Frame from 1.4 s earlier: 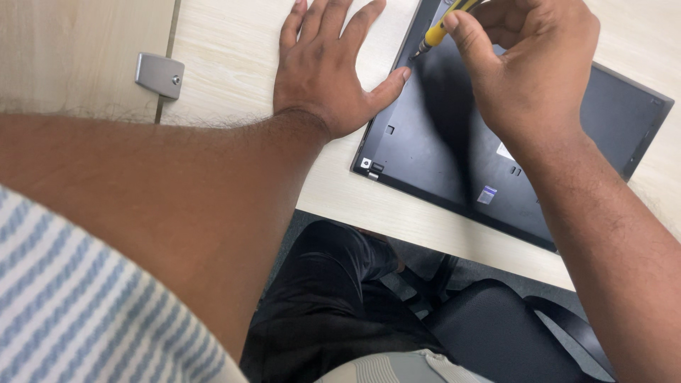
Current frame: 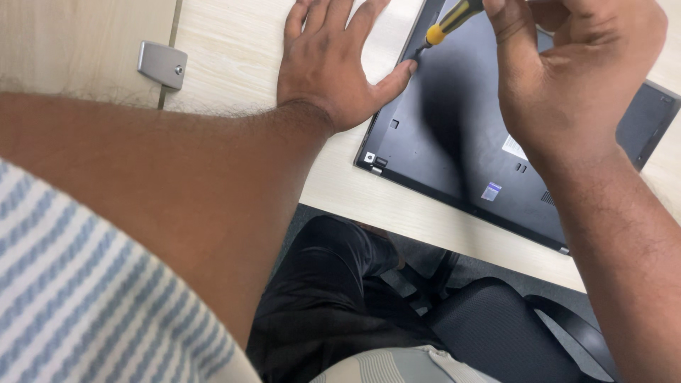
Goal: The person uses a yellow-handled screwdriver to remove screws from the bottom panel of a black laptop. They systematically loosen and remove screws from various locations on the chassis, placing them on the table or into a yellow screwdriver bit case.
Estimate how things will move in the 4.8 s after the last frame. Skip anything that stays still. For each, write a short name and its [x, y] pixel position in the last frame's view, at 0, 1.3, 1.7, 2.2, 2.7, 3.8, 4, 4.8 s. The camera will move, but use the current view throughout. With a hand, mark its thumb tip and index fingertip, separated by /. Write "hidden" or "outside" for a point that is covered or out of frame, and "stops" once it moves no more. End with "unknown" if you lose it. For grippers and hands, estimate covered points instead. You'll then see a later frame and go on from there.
yellow and black screwdriver: [460, 14] [454, 18] [452, 12] [454, 9] [460, 7] [455, 1] [458, 6] [447, 41]
right hand: [490, 33]/[518, 0] [460, 49]/[478, 12] [472, 31]/outside [452, 30]/[474, 14] [458, 18]/[486, 1] [473, 10]/outside [462, 9]/outside [430, 53]/[437, 39]

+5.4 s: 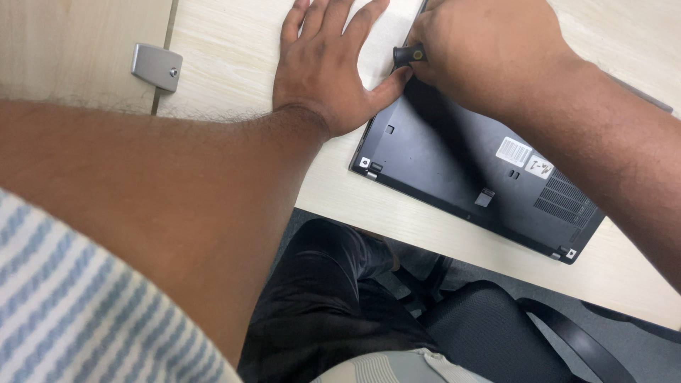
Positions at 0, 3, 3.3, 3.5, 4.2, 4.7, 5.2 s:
yellow and black screwdriver: [413, 55] hidden hidden [418, 11] [465, 23] [456, 21] [464, 12]

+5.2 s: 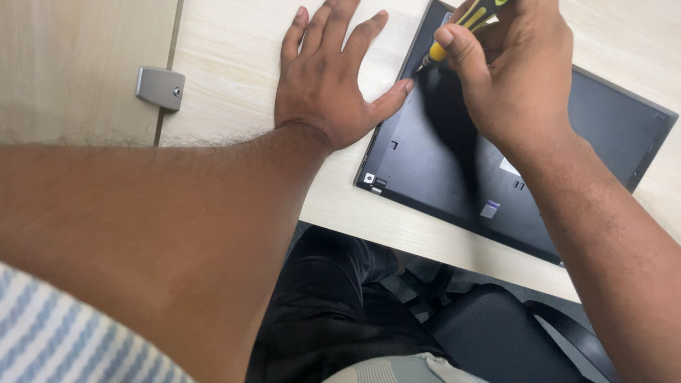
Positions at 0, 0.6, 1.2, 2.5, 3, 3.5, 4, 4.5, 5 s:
yellow and black screwdriver: [464, 23] [459, 32] [483, 40] [476, 61] [466, 52] [456, 48] [448, 48] [452, 54] [454, 60]
right hand: [447, 30]/[476, 5] [440, 41]/[456, 28] [459, 56]/[476, 27] [457, 76]/[476, 52] [444, 70]/[466, 50] [433, 60]/[464, 2] [426, 75]/[464, 21] [456, 65]/[471, 42] [460, 61]/[472, 26]

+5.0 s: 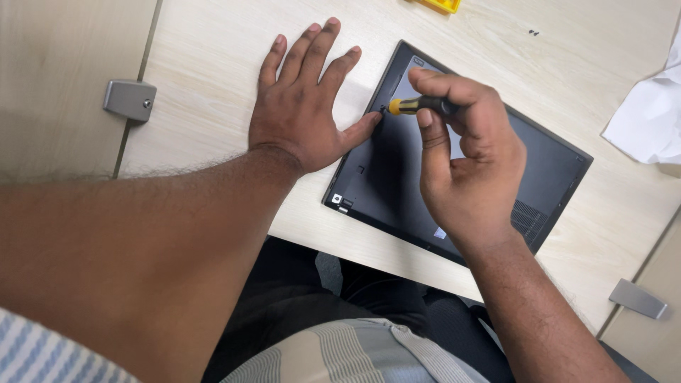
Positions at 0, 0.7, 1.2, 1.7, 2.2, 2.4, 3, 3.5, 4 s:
yellow and black screwdriver: [419, 105] [415, 92] [403, 105] [408, 102] [399, 100] [411, 95] [414, 95] [410, 98] [421, 93]
right hand: [424, 106]/[436, 79] [405, 100]/[429, 66] [385, 116]/[411, 89] [397, 107]/[418, 84] [392, 107]/[403, 79] [419, 99]/[421, 74] [417, 96]/[431, 77] [430, 99]/[423, 84] [434, 87]/[442, 83]

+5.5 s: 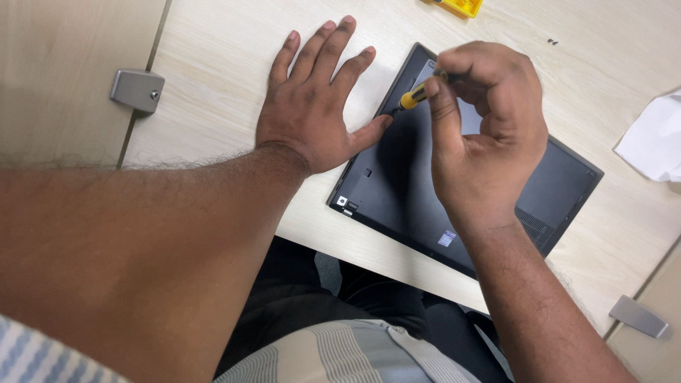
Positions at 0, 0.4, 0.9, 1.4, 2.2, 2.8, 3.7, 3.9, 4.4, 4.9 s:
yellow and black screwdriver: [430, 86] [446, 74] [435, 109] [395, 110] [382, 110] [395, 111] [410, 89] [486, 59] [489, 83] [488, 107]
black laptop: [465, 177] [465, 177] [465, 177] [465, 177] [465, 180] [478, 184] stops
left hand: [382, 121]/[368, 46] [382, 119]/[369, 46] [383, 119]/[369, 48] [379, 121]/[368, 47] [368, 121]/[368, 47] [365, 123]/[366, 48] [364, 120]/[361, 48] [369, 118]/[360, 48] [377, 123]/[356, 48] [393, 129]/[364, 24]
right hand: [429, 82]/[449, 68] [449, 84]/[497, 35] [411, 115]/[419, 109] [401, 121]/[419, 110] [401, 120]/[417, 105] [409, 131]/[432, 117] [418, 112]/[441, 95] [455, 73]/[480, 73] [523, 39]/[490, 58] [472, 102]/[483, 98]

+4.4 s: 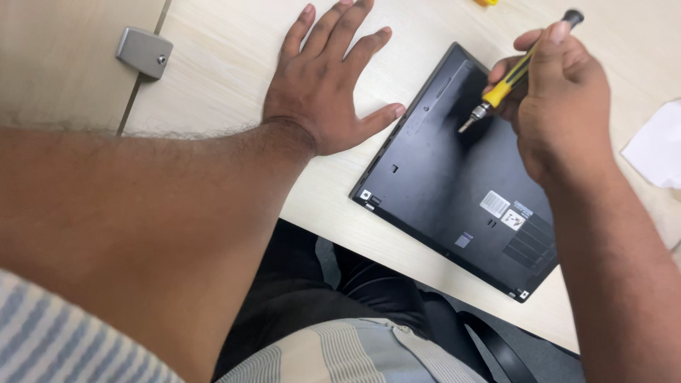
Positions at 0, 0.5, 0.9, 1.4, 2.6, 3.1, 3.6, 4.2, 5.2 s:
yellow and black screwdriver: [517, 74] [513, 100] [500, 100] [497, 93] [500, 74] [446, 36] [451, 36] [463, 44] [500, 142]
left hand: [396, 110]/[380, 29] [412, 117]/[389, 4] [412, 104]/[387, 2] [413, 104]/outside [409, 112]/[384, 1] [409, 111]/[385, 3] [408, 111]/[384, 1] [408, 110]/outside [416, 113]/outside
right hand: [559, 28]/[520, 48] [498, 93]/[508, 90] [478, 93]/[505, 89] [478, 85]/[491, 85] [478, 76]/[496, 67] [439, 59]/[449, 66] [438, 56]/[453, 60] [445, 69]/[475, 51] [465, 124]/[482, 119]

